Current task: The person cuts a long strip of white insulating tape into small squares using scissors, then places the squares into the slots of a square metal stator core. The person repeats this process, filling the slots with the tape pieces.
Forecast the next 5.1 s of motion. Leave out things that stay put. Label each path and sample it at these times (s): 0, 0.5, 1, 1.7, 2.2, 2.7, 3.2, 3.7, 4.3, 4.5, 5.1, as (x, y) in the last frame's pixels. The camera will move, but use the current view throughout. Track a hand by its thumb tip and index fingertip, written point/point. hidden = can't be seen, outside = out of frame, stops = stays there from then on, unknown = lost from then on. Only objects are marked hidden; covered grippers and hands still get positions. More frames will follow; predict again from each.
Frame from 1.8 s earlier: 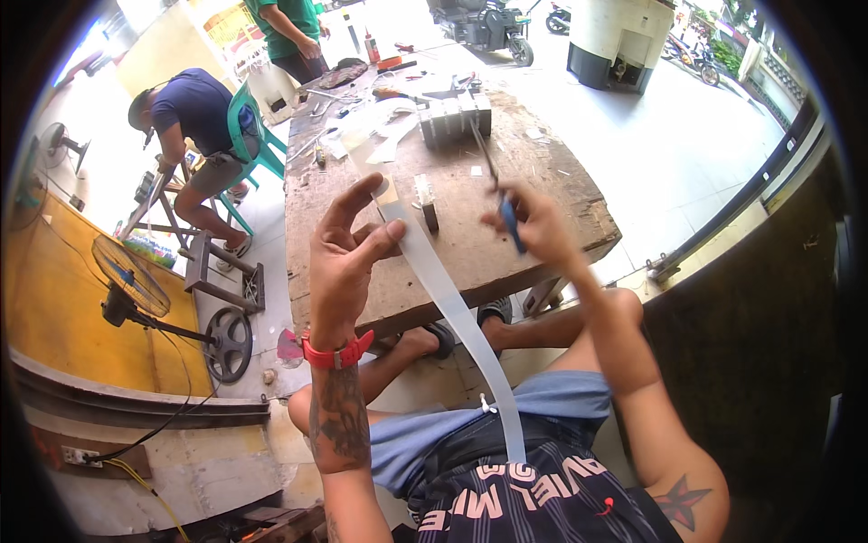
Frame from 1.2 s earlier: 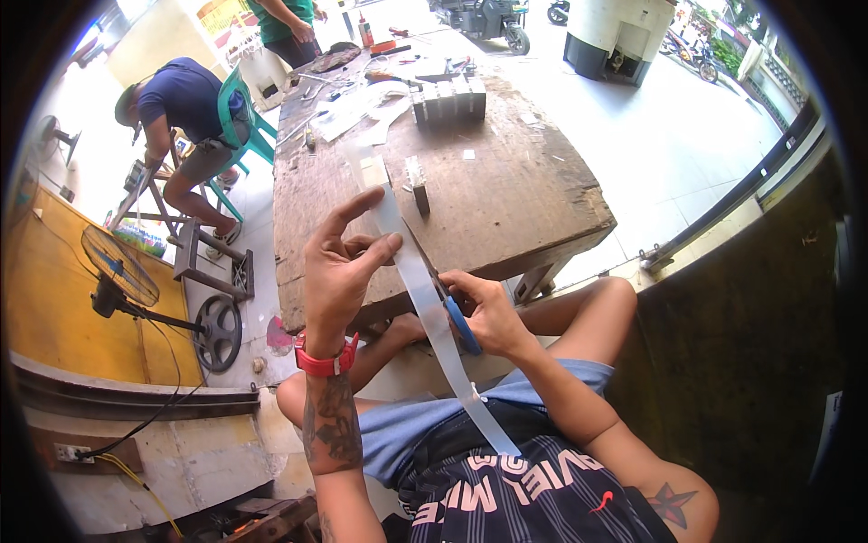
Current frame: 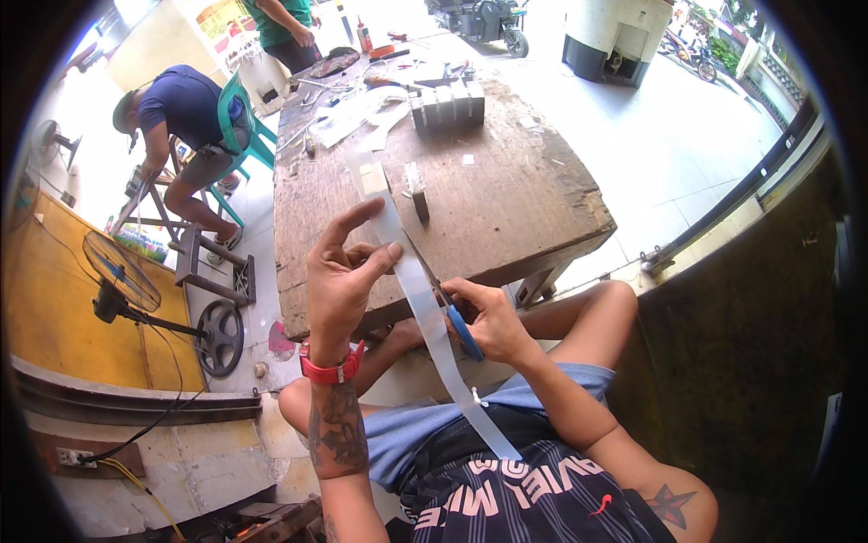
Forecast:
long white insulating tape strip: (425, 310) (431, 312) (436, 317) (421, 312) (447, 321) (447, 322) (445, 329) (432, 276) (445, 276) (458, 315) (445, 280)
blue-handled scissors: (445, 299) (444, 300) (446, 296) (443, 292) (454, 292) (453, 288) (479, 234) (519, 170) stops
left hand: (395, 250)/(376, 204) (401, 256)/(381, 211) (412, 262)/(391, 218) (391, 219)/(372, 168) (409, 233)/(389, 187) (416, 244)/(400, 200) (415, 264)/(397, 217) (372, 149)/(345, 123) (402, 295)/(386, 273) (432, 335)/(433, 327) (457, 293)/(450, 275)
right hand: (438, 321)/(436, 295) (436, 322)/(434, 294) (432, 320)/(434, 292) (431, 317)/(435, 297) (434, 315)/(437, 287) (435, 310)/(438, 283) (456, 257)/(469, 241) (446, 226)/(443, 213) (429, 244)/(427, 251) (442, 321)/(433, 309) (441, 276)/(422, 240)

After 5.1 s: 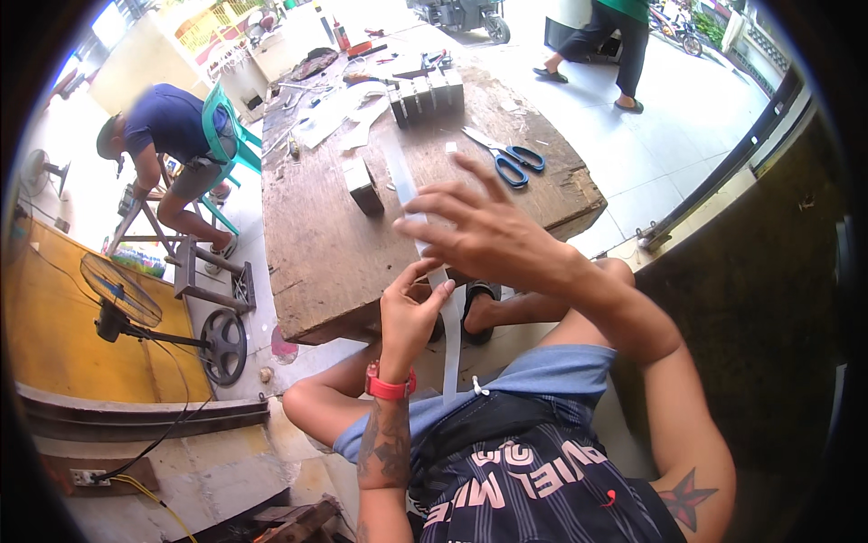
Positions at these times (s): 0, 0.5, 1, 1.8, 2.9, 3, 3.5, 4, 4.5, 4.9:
long white insulating tape strip: (435, 269) (428, 276) (421, 264) (424, 265) (382, 288) (383, 288) (372, 276) (373, 281) (381, 282) (385, 285)
blue-handled scissors: (502, 153) (502, 153) (500, 153) (490, 161) (419, 235) (407, 238) (411, 236) (406, 285) stops
left hand: (448, 282)/(440, 263) (446, 311)/(437, 288) (434, 282)/(425, 263) (418, 237)/(401, 228) (368, 221)/(345, 188) (369, 223)/(344, 191) (332, 231)/(314, 191) (351, 237)/(325, 194) (356, 236)/(330, 193) (361, 239)/(335, 194)
right hand: (429, 265)/(406, 230) (505, 230)/(501, 204) (515, 173)/(519, 159) (473, 189)/(477, 163) (408, 253)/(406, 230) (391, 277)/(389, 241) (392, 268)/(388, 239) (392, 307)/(395, 279) stops

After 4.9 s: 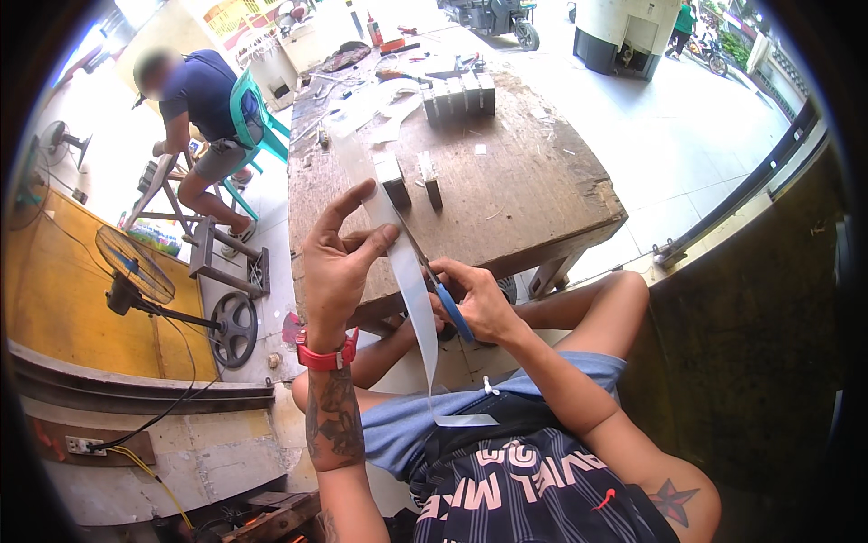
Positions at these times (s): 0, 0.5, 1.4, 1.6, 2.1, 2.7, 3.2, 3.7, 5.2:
long white insulating tape strip: (410, 277) (413, 283) (426, 296) (398, 297) (417, 281) (421, 285) (424, 283) (427, 293) (487, 235)
blue-handled scissors: (434, 280) (434, 282) (438, 278) (434, 280) (440, 273) (442, 275) (442, 274) (444, 270) (541, 151)
left hand: (391, 230)/(368, 184) (396, 238)/(373, 193) (412, 249)/(386, 199) (375, 194)/(360, 150) (393, 214)/(369, 164) (402, 225)/(377, 176) (410, 237)/(384, 186) (423, 257)/(400, 205) (457, 273)/(458, 230)
right hand: (420, 301)/(422, 278) (421, 300)/(421, 279) (421, 297)/(422, 272) (415, 304)/(422, 282) (417, 298)/(426, 275) (418, 300)/(427, 278) (417, 297)/(426, 276) (421, 293)/(428, 267) (498, 241)/(489, 223)

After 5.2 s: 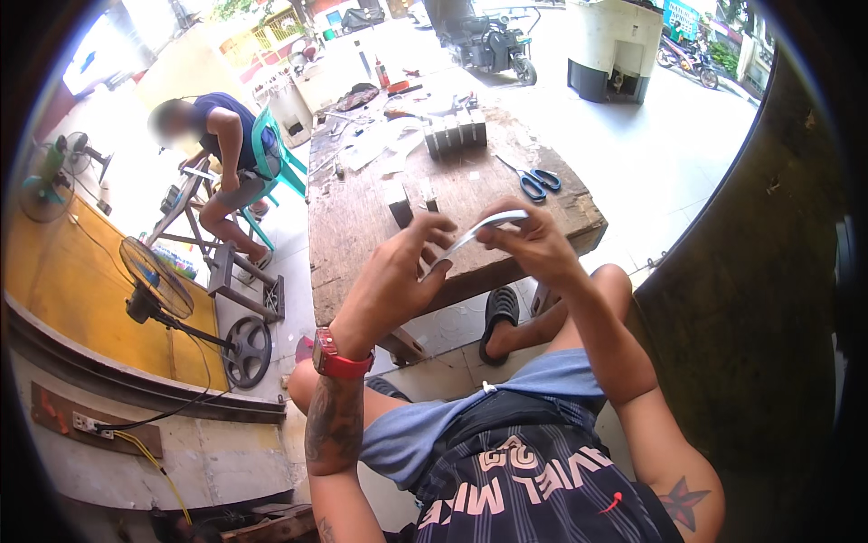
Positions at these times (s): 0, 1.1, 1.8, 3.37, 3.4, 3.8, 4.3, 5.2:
long white insulating tape strip: (472, 233) (449, 244) (476, 242) (467, 262) stops
left hand: (449, 264)/(449, 229) (374, 299)/(386, 268) (397, 313)/(382, 282) (368, 319)/(377, 300) (368, 318)/(377, 300) (369, 318)/(378, 300) (371, 329)/(373, 305) (381, 328)/(384, 297)
right hand: (482, 238)/(474, 225) (462, 274)/(464, 245) (446, 288)/(445, 268) (418, 302)/(392, 294) (417, 301)/(392, 292) (416, 300)/(395, 293) (408, 294)/(387, 281) (420, 299)/(401, 290)

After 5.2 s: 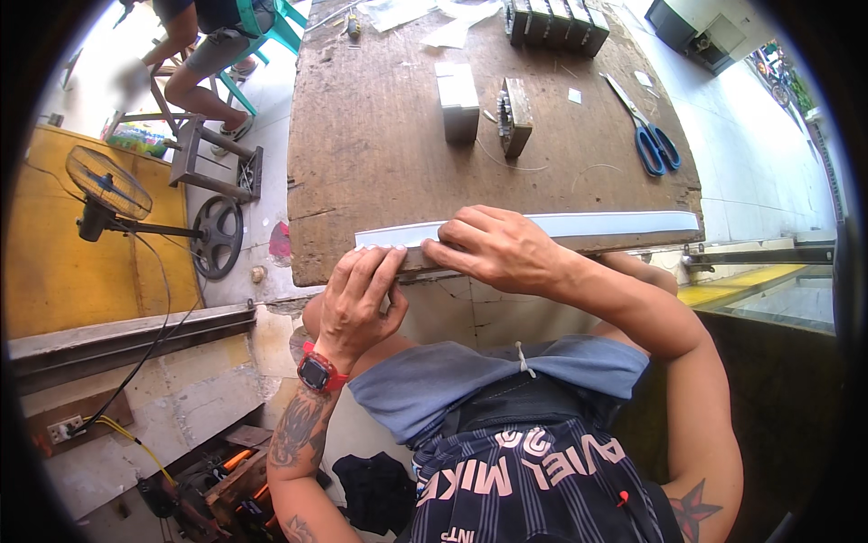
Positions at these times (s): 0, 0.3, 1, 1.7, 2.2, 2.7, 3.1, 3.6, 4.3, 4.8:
long white insulating tape strip: (534, 224) (531, 224) (543, 223) (546, 220) (548, 222) (518, 224) (521, 222) (521, 222) (520, 220) (475, 225)
left hand: (389, 284)/(401, 247) (406, 285)/(403, 244) (408, 284)/(421, 244) (436, 282)/(450, 243) (445, 276)/(461, 240) (420, 279)/(425, 240) (440, 282)/(447, 236) (445, 282)/(456, 238) (463, 278)/(473, 236) (414, 281)/(430, 234)
right hand: (456, 261)/(431, 244) (455, 259)/(427, 243) (485, 254)/(461, 242) (507, 249)/(488, 236) (521, 249)/(498, 236) (492, 252)/(464, 238) (503, 249)/(480, 234) (518, 251)/(498, 237) (537, 245)/(510, 227) (491, 250)/(472, 237)

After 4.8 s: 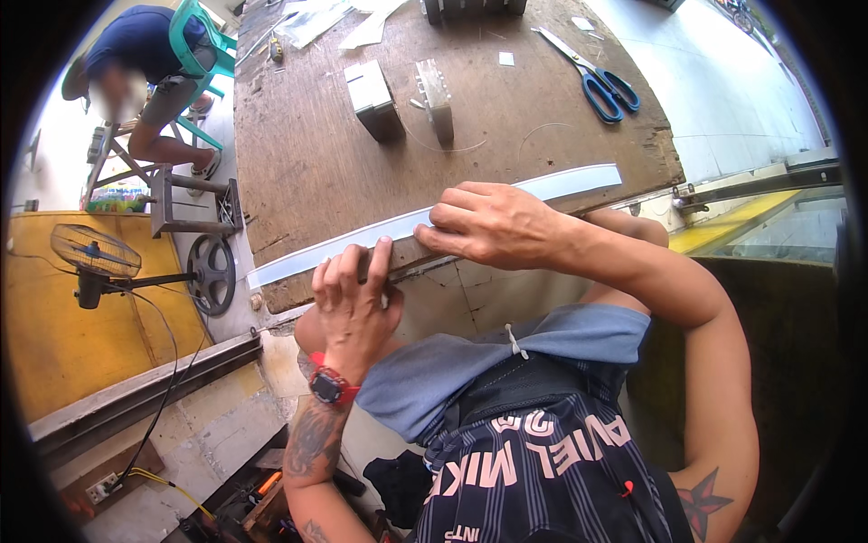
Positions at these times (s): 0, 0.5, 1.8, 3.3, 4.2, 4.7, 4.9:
long white insulating tape strip: (429, 217) (434, 214) (402, 226) (392, 227) (376, 232) (390, 225) (394, 224)
left hand: (385, 284)/(385, 237) (416, 283)/(404, 236) (402, 286)/(394, 241) (408, 280)/(402, 232) (418, 277)/(425, 226) (429, 272)/(440, 224) (441, 270)/(455, 213)
right hand: (449, 240)/(424, 232) (464, 234)/(436, 225) (462, 236)/(431, 230) (469, 227)/(445, 213) (477, 229)/(451, 218) (501, 223)/(476, 213) (501, 222)/(477, 211)

